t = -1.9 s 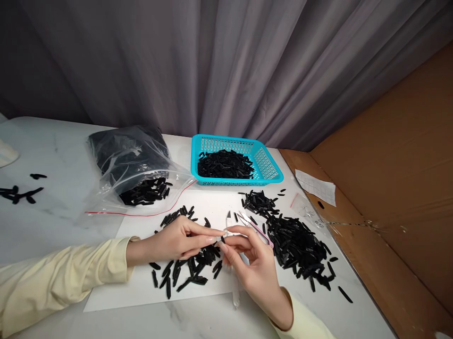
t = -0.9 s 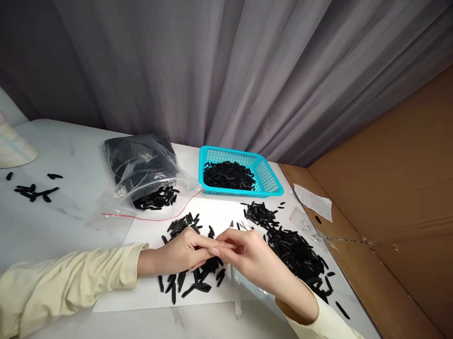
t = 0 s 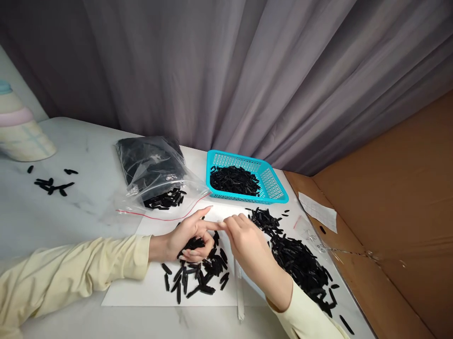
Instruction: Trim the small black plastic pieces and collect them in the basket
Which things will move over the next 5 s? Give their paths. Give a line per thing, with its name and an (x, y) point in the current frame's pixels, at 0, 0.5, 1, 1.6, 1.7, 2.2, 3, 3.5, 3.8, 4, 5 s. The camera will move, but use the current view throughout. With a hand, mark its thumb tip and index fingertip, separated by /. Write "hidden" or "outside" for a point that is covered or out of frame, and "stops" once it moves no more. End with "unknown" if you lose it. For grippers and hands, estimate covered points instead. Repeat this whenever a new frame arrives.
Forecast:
handful of small black plastic pieces: (194, 245) (190, 257) (191, 244) (192, 232) (196, 229) (201, 252) (210, 255) (214, 257) (205, 238) (201, 232) (207, 225)
left hand: (213, 209)/(229, 244) (211, 207)/(187, 263) unknown
right hand: (221, 222)/(224, 237) (194, 228)/(205, 240) (188, 245)/(187, 242) (211, 236)/(205, 226) (229, 234)/(220, 228) (253, 264)/(244, 249) (253, 270)/(240, 259) (251, 273)/(237, 264) (252, 273)/(239, 265) (253, 272)/(240, 264) (218, 259)/(205, 263)

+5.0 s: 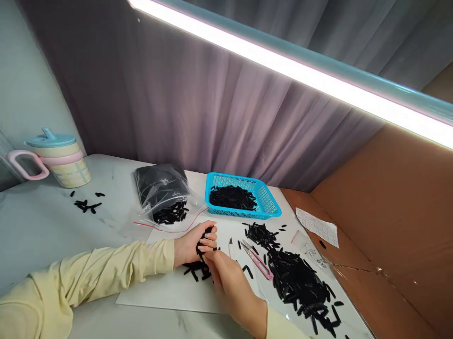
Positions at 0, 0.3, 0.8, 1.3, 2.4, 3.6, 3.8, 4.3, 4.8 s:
handful of small black plastic pieces: (205, 235) (205, 244) (208, 256) (208, 252) (206, 256) (205, 253) (204, 252) (205, 256) (207, 259)
small black plastic piece: (200, 253) (210, 253) (228, 251) (229, 254) (227, 254) (240, 235) hidden hidden hidden
left hand: (220, 223)/(212, 232) (222, 240)/(215, 253) (222, 252)/(232, 249) (220, 250)/(235, 238) (221, 252)/(231, 252) (220, 250)/(231, 244) (220, 248)/(229, 245) (221, 257)/(218, 266) (224, 264)/(217, 275)
right hand: (211, 260)/(202, 265) (231, 253)/(228, 256) (234, 251)/(230, 253) (233, 250)/(229, 249) (233, 254)/(231, 254) (243, 233)/(251, 225) (241, 208)/(246, 199) (216, 246)/(214, 255) (229, 248)/(228, 254)

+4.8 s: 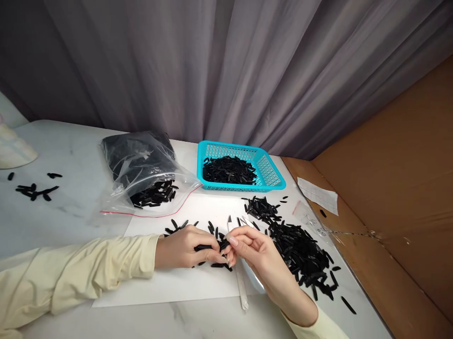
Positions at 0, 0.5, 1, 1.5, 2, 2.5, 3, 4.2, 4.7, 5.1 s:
handful of small black plastic pieces: (202, 248) (201, 248) (200, 241) (200, 241) (198, 246) (195, 247) (194, 250) (188, 264) (188, 270) (187, 283)
small black plastic piece: (226, 241) (231, 236) (242, 229) (225, 244) (222, 246) (221, 249) (221, 251) (224, 277) (226, 287) (227, 298)
left hand: (224, 255)/(215, 264) (222, 252)/(213, 263) (221, 242)/(210, 258) (219, 239)/(211, 256) (217, 244)/(208, 263) (215, 242)/(208, 261) (213, 244)/(209, 262) (218, 258)/(211, 300) (220, 265)/(214, 312) (219, 275)/(211, 330)
right hand: (230, 237)/(228, 241) (236, 236)/(234, 236) (240, 230)/(237, 222) (229, 247)/(224, 246) (227, 252)/(226, 247) (219, 256)/(217, 253) (223, 255)/(218, 254) (238, 282)/(231, 279) (248, 313)/(234, 295) (229, 316)/(216, 320)

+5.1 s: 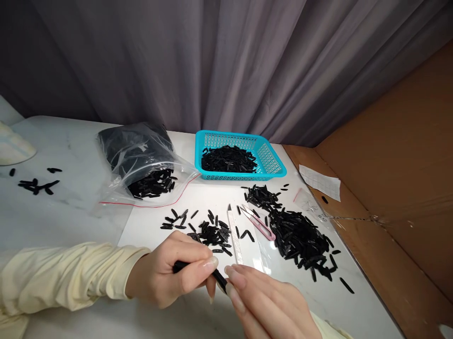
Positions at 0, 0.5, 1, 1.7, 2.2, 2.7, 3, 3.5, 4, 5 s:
handful of small black plastic pieces: (180, 266) (198, 225) (196, 229) (196, 235) (197, 235) (197, 236) (197, 235) (197, 236) (196, 237) (191, 230)
small black plastic piece: (220, 280) (283, 215) hidden hidden hidden hidden hidden hidden hidden hidden
left hand: (212, 259)/(205, 308) (216, 202)/(212, 235) (212, 198)/(209, 241) (219, 217)/(207, 252) (219, 219)/(208, 251) (218, 224)/(207, 247) (218, 220)/(207, 247) (217, 222)/(208, 244) (218, 223)/(209, 241) (210, 195)/(199, 228)
right hand: (222, 296)/(210, 299) (291, 211)/(286, 220) (228, 216)/(220, 213) (229, 232)/(214, 229) (224, 232)/(215, 236) (223, 234)/(215, 231) (224, 235)/(215, 232) (224, 236)/(216, 232) (222, 237)/(216, 229) (203, 221)/(191, 228)

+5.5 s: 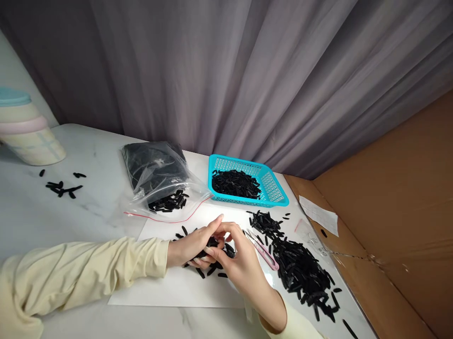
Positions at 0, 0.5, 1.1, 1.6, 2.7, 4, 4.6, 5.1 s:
handful of small black plastic pieces: (206, 250) (205, 251) (212, 240) (214, 242) (209, 250) (211, 246) (208, 248) (207, 249)
small black plastic piece: (213, 242) (213, 244) (236, 250) (237, 253) (233, 252) hidden hidden hidden
left hand: (219, 211)/(219, 247) (222, 212)/(217, 248) (235, 243)/(218, 250) (235, 248)/(233, 251) (227, 253)/(237, 249) (225, 250)/(233, 233) (229, 254)/(235, 239) (225, 250)/(236, 246)
right hand: (213, 242)/(213, 236) (208, 241)/(217, 246) (240, 255)/(237, 258) (240, 257)/(239, 252) (240, 254)/(243, 248) (234, 221)/(237, 231) (241, 244)/(241, 251) (242, 250)/(243, 254)

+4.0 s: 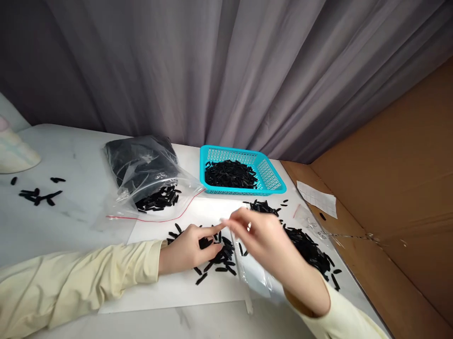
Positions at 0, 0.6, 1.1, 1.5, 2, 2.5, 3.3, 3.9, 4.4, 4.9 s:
handful of small black plastic pieces: (205, 242) (202, 245) (201, 246) (201, 250) (201, 251) (200, 244) (201, 250) (201, 248) stops
small black plastic piece: hidden (228, 241) (229, 244) (228, 243) (245, 238) (240, 243) (226, 245) (228, 243) stops
left hand: (219, 245)/(228, 226) (223, 249)/(231, 232) (219, 246)/(231, 240) (219, 246)/(233, 238) (220, 244)/(233, 235) (219, 241)/(230, 233) (221, 247)/(235, 242) (219, 246)/(231, 239) (219, 246)/(228, 242) (219, 244)/(228, 238)
right hand: (226, 215)/(229, 225) (235, 239)/(236, 245) (236, 245)/(237, 248) (235, 243)/(231, 242) (247, 232)/(244, 231) (242, 239)/(238, 233) (232, 246)/(230, 248) (236, 245)/(237, 241) stops

